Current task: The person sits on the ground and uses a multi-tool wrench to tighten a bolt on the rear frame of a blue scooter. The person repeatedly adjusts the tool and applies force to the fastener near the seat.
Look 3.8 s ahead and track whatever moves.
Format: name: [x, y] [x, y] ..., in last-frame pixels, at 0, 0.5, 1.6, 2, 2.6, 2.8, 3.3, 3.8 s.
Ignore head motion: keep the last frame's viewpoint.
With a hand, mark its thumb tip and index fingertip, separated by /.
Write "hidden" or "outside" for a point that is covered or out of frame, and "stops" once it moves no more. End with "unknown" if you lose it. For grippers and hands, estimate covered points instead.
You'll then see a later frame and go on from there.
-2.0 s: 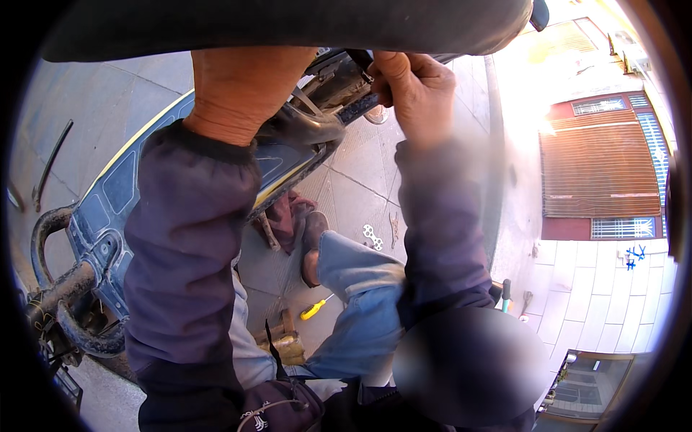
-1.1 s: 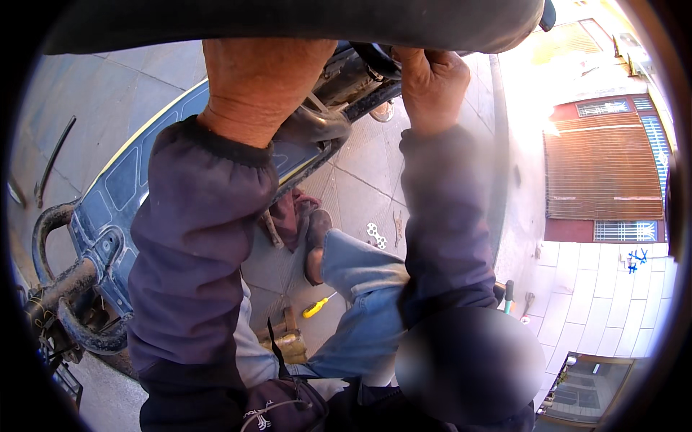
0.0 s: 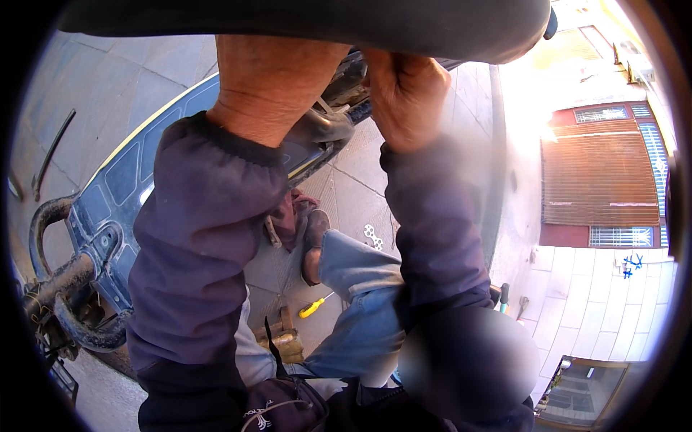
double-ended offset ring spanner: hidden hidden [388, 120] [407, 155] [380, 150] stops
left hand: [332, 36]/[331, 7] [323, 28]/outside [342, 26]/outside [310, 19]/outside outside outside outside outside
right hand: [360, 46]/[372, 42] [339, 47]/[346, 34] [393, 81]/[383, 95] [401, 135]/[396, 151] [371, 128]/[366, 142] stops

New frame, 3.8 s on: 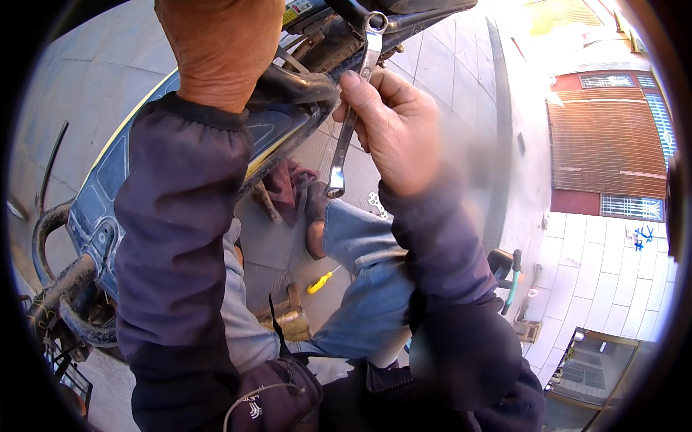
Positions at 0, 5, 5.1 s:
flat silver multi-hole wrench: [377, 204] [415, 159] [422, 140]
right hand: [346, 79]/[343, 98] [413, 160]/[401, 164] [418, 146]/[402, 147]

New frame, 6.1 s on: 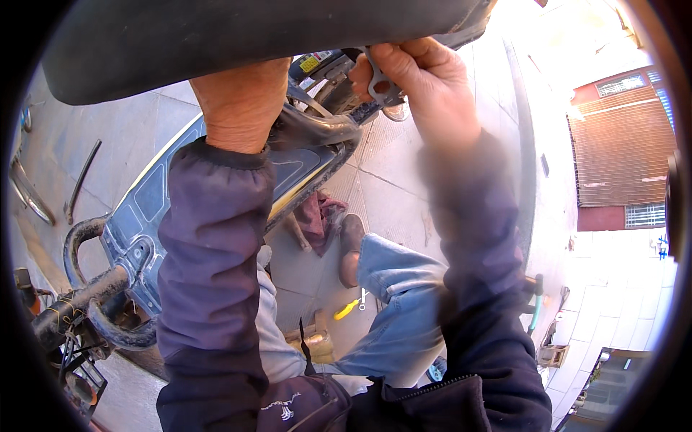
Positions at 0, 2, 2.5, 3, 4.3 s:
flat silver multi-hole wrench: [378, 73] [356, 67] [353, 66] [363, 64] [364, 63]
right hand: [379, 48]/[357, 45] [360, 41]/[347, 29] [350, 42]/[339, 33] [364, 38]/[353, 33] [358, 37]/[350, 38]

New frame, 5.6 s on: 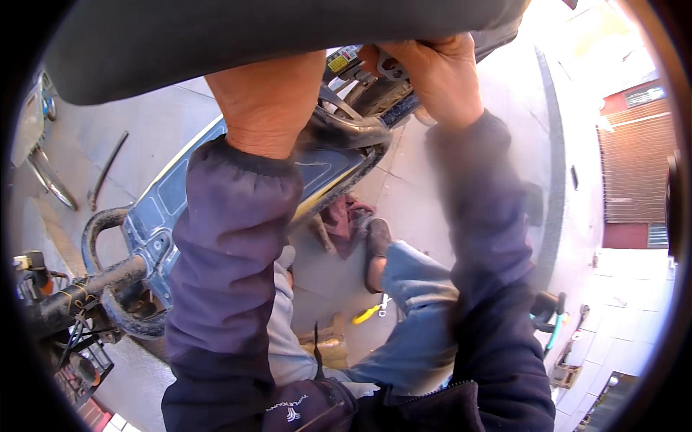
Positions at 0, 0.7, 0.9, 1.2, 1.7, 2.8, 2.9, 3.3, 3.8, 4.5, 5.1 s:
flat silver multi-hole wrench: [390, 65] [354, 52] [383, 52] [340, 25] [334, 16] [325, 19] [322, 19] [316, 21] [305, 11] [319, 55] [341, 59]
left hand: [278, 25]/outside outside outside outside outside outside outside outside outside outside [313, 31]/outside
right hand: [381, 30]/[367, 21] [367, 57]/[341, 41] [392, 57]/[367, 57] [353, 38]/[326, 36] [345, 46]/[321, 40] [334, 40]/[312, 32] [332, 40]/[313, 32] [326, 38]/[301, 35] [318, 25]/[299, 25] [324, 24]/[321, 48] [342, 24]/[336, 43]

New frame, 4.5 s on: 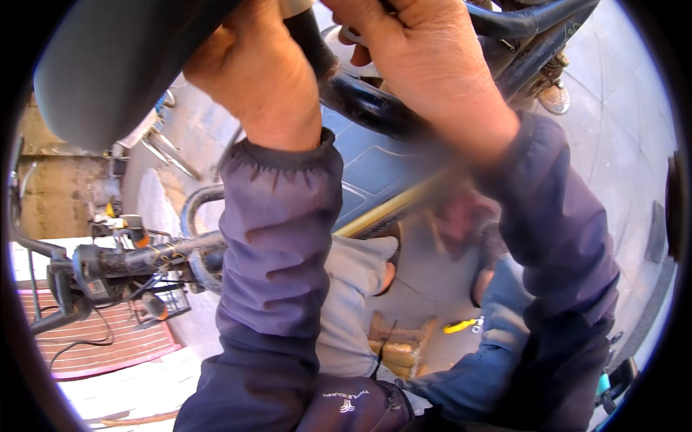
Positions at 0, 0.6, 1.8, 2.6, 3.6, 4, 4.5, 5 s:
flat silver multi-hole wrench: [348, 32] [395, 30] hidden hidden hidden hidden hidden hidden
left hand: outside [363, 6]/outside outside outside outside outside [401, 2]/outside [409, 9]/outside
right hand: outside/[351, 23] outside/[389, 13] outside/[418, 8] outside outside outside outside outside

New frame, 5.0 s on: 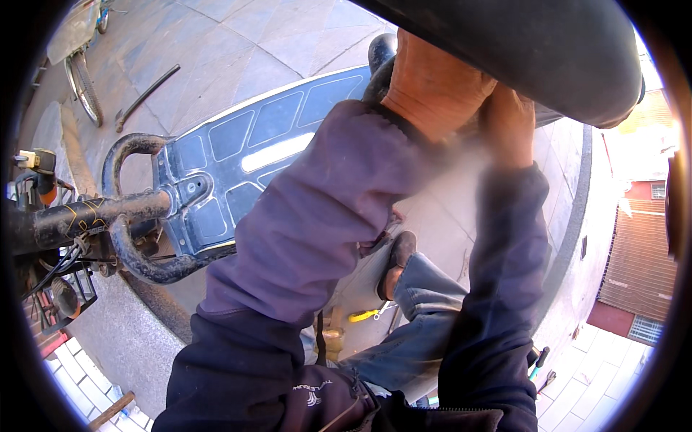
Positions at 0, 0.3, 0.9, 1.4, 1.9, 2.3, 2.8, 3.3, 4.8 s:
flat silver multi-hole wrench: hidden hidden hidden hidden hidden hidden [463, 109] [492, 91] [497, 96]
left hand: [481, 76]/[495, 40] [481, 75]/[496, 40] [452, 52]/[477, 31] [486, 69]/[494, 33] [486, 62]/[494, 25] [479, 56]/[483, 22] [445, 52]/[435, 25] [490, 90]/[460, 92] [479, 52]/[475, 64]
right hand: [483, 62]/[477, 54] [494, 64]/[478, 56] [488, 62]/[476, 62] [476, 60]/[482, 47] [480, 58]/[487, 50] [474, 44]/[481, 39] [462, 69]/[463, 81] [465, 96]/[473, 100] [512, 78]/[492, 71]

